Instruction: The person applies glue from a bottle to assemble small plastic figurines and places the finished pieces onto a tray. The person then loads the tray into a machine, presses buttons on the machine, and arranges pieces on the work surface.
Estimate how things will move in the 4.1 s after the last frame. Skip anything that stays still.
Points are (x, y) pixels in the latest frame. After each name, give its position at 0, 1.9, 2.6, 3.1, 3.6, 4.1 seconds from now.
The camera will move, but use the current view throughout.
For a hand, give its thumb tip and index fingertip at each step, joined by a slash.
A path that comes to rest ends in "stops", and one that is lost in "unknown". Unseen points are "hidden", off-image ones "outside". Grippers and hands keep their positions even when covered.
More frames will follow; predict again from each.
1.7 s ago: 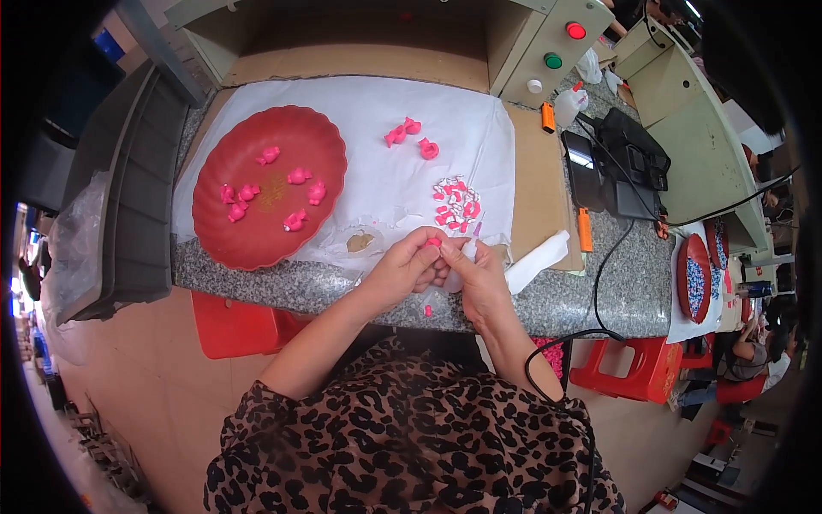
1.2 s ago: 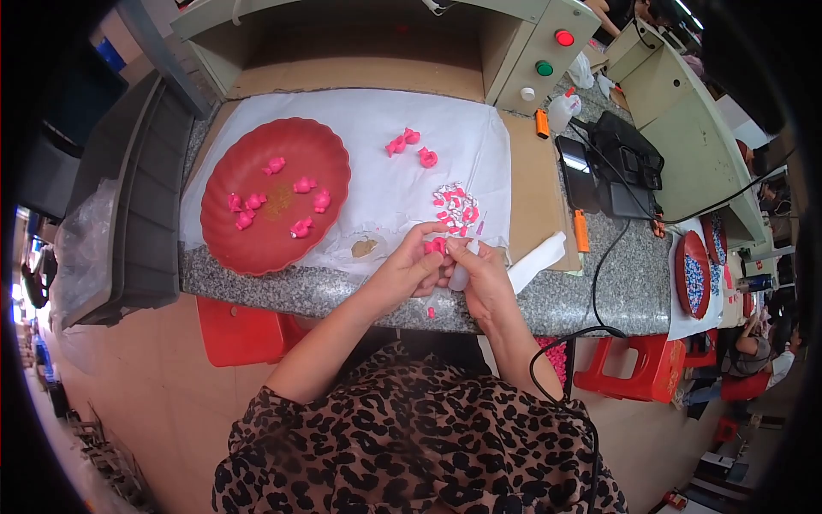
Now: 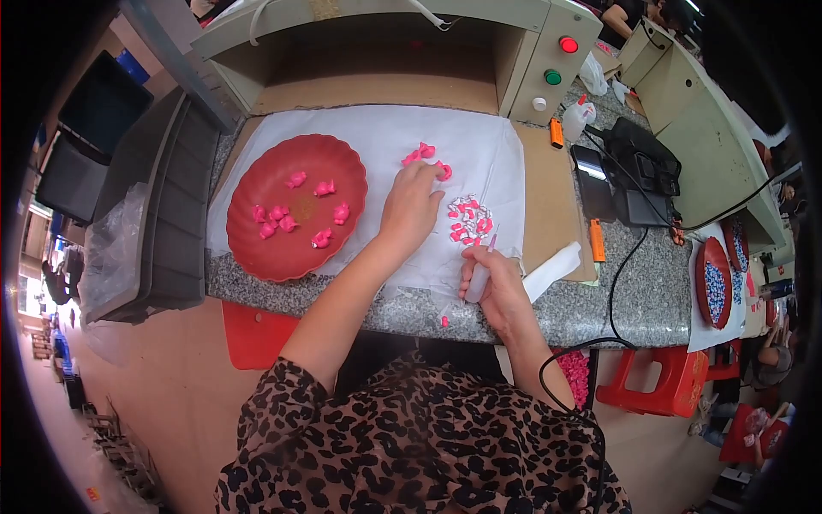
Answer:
translucent glue bottle: (479, 278) (485, 267) (489, 265) (501, 258) (490, 258) (489, 258)
pink plastic figurine: (443, 171) hidden (420, 244) (418, 244) (422, 251) (422, 252)
right hand: (480, 249)/(470, 257) (476, 266)/(484, 260) (479, 263)/(486, 257) (495, 255)/(500, 251) (479, 256)/(486, 251) (480, 256)/(485, 250)

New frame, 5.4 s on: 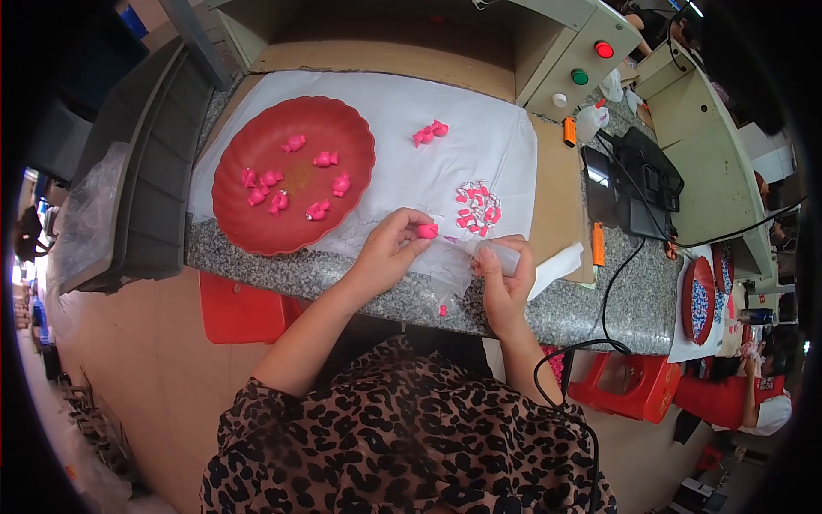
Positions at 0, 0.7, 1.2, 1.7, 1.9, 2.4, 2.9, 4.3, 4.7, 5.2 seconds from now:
translucent glue bottle: (498, 257) (526, 240) (513, 287) (467, 321) (462, 318) (482, 291) (478, 292) (474, 285) stops
pink plastic figurine: (426, 231) (424, 231) (410, 226) (383, 252) (389, 257) (449, 262) stops
small pink and silver part: (443, 310) (443, 310) (443, 310) (440, 312) (437, 311) (460, 269) (458, 267) hidden hidden hidden
left hand: (429, 244)/(430, 228) (431, 245)/(422, 230) (418, 240)/(409, 233) (379, 260)/(378, 256) (385, 264)/(389, 249) (448, 269)/(456, 252) (449, 273)/(456, 256) (457, 260)/(474, 267) (456, 260)/(468, 267) (457, 260)/(469, 260)
right hand: (487, 253)/(495, 249) (529, 233)/(530, 226) (517, 283)/(509, 275) (459, 321)/(450, 313) (455, 315)/(449, 310) (479, 263)/(478, 271) (471, 267)/(467, 275) (469, 259)/(457, 266) (465, 260)/(456, 266) (466, 253)/(457, 263)

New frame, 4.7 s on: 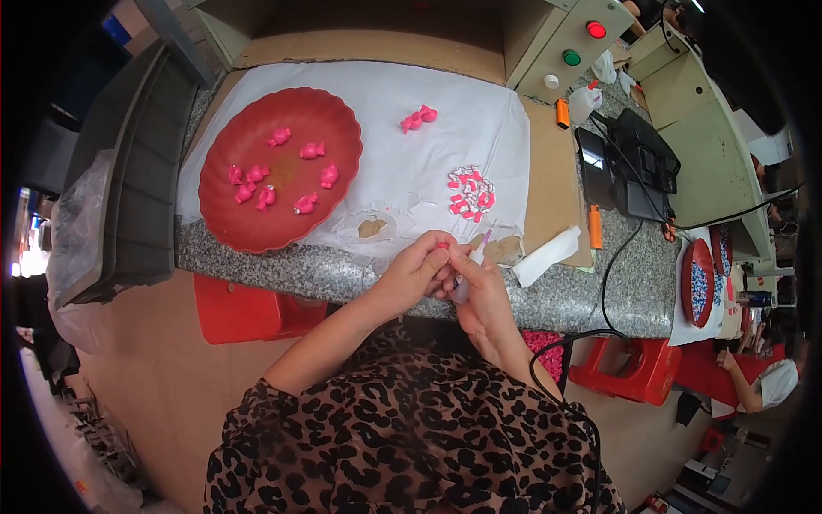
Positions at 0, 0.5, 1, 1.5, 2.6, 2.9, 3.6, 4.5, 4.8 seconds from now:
translucent glue bottle: (467, 272) (467, 275) (462, 284) (480, 285) (475, 248) (471, 242) (493, 253) (495, 251) (498, 248)
pink plastic figurine: (443, 247) (441, 248) (418, 242) (308, 176) (274, 180) stops
pink plastic figurine: (428, 114) (428, 114) (428, 114) (428, 114) (442, 234) (433, 239) (424, 222) stops
left hand: (449, 248)/(462, 255) (449, 248)/(462, 248) (413, 244)/(439, 243) (323, 190)/(315, 175) (441, 243)/(442, 238) (441, 256)/(445, 241) (433, 235)/(426, 219) stops
right hand: (458, 248)/(449, 254) (459, 241)/(450, 251) (458, 245)/(448, 260) (471, 257)/(471, 263) (489, 229)/(470, 224) (478, 231)/(468, 225) (479, 252)/(493, 244) (483, 248)/(493, 242) (487, 245)/(495, 240)

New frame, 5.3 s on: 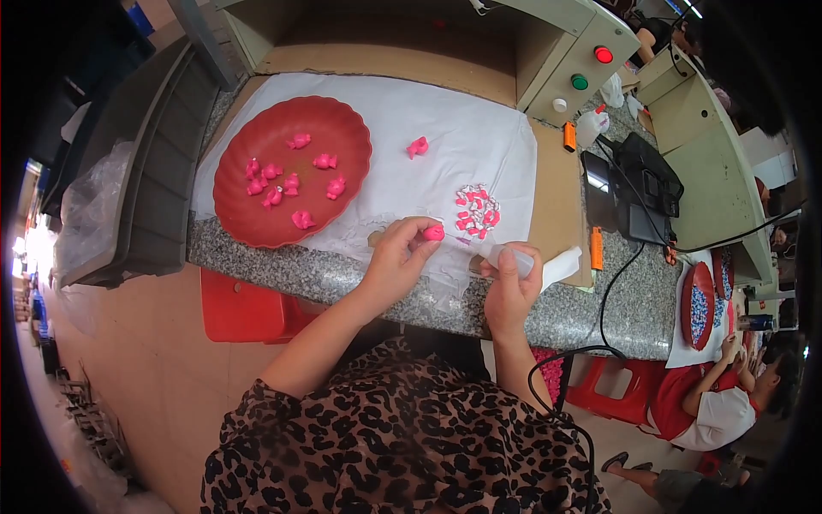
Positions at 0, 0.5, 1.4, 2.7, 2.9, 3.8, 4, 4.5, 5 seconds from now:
translucent glue bottle: (511, 260) (502, 258) (500, 258) (503, 259) (501, 260) (498, 262) (513, 245) (538, 246) (504, 237)
right hand: (503, 255)/(509, 252) (492, 255)/(500, 251) (489, 256)/(496, 253) (489, 255)/(498, 254) (487, 257)/(496, 255) (485, 257)/(493, 255) (512, 241)/(513, 237) (521, 241)/(528, 234) (482, 237)/(499, 235)

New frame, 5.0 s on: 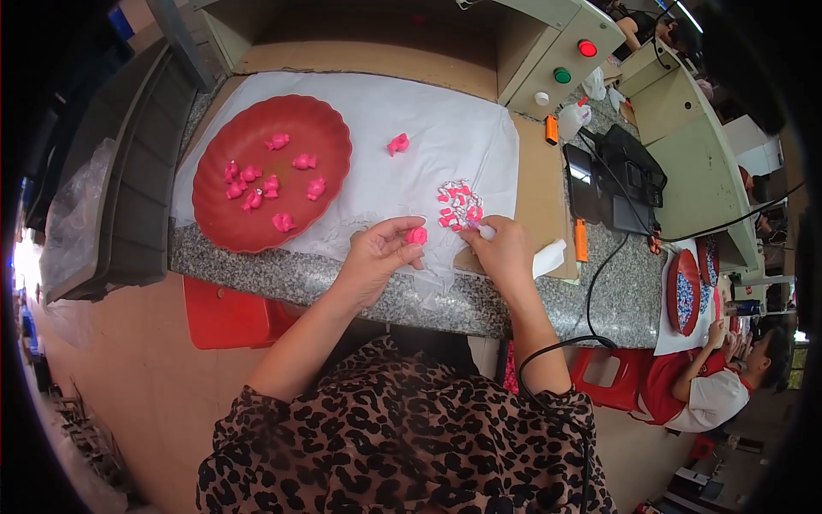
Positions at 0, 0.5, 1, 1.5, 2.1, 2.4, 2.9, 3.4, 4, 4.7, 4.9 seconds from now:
translucent glue bottle: (488, 233) (477, 247) (467, 244) (467, 249) (458, 275) (462, 273) (467, 268) (454, 286) (465, 283) (488, 265) (495, 254)
pink plastic figurine: (416, 236) (419, 244) (420, 246) (424, 247) (435, 255) (431, 255) (434, 251) (436, 251) (380, 225) (283, 176) (283, 176)
pink plastic figurine: (398, 144) (398, 144) (398, 144) (398, 144) (398, 144) (398, 144) (398, 144) (398, 144) (398, 144) (408, 144) (424, 208)
small pink and silver part: (459, 229) (439, 249) (431, 251) (436, 249) hidden hidden hidden hidden hidden hidden hidden
left hand: (419, 248)/(426, 227) (424, 251)/(426, 237) (424, 257)/(429, 243) (429, 253)/(435, 238) (437, 254)/(453, 256) (441, 256)/(451, 258) (446, 255)/(451, 258) (444, 257)/(450, 249) (370, 221)/(392, 224) (413, 157)/(401, 144) (428, 215)/(429, 216)
right hand: (465, 233)/(482, 230) (442, 251)/(446, 250) (436, 251)/(442, 252) (445, 241)/(441, 246) (452, 248)/(441, 257) (451, 252)/(437, 265) (452, 247)/(444, 259) (459, 241)/(448, 252) (452, 255)/(454, 268) (496, 256)/(479, 241) (501, 249)/(493, 232)

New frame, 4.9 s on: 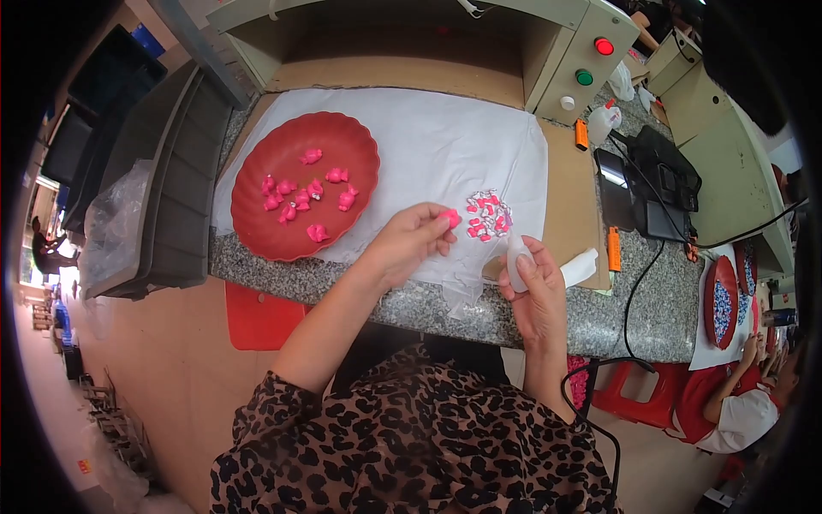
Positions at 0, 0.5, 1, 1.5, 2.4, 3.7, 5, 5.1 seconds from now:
translucent glue bottle: (519, 263) (507, 254) (506, 278) (505, 278) (520, 267) (511, 266) stops
pink plastic figurine: (450, 218) (449, 260) (438, 245) (439, 247) (438, 247) (440, 256) stops
left hand: (453, 225)/(456, 226) (455, 277)/(456, 260) (445, 258)/(443, 243) (446, 258)/(442, 243) (436, 250)/(445, 238) (435, 258)/(448, 249) stops
right hand: (524, 258)/(517, 241) (510, 250)/(506, 242) (495, 276)/(505, 269) (493, 277)/(503, 270) (512, 264)/(518, 259) (498, 263)/(505, 257) (494, 270)/(505, 265) (494, 269)/(505, 264)

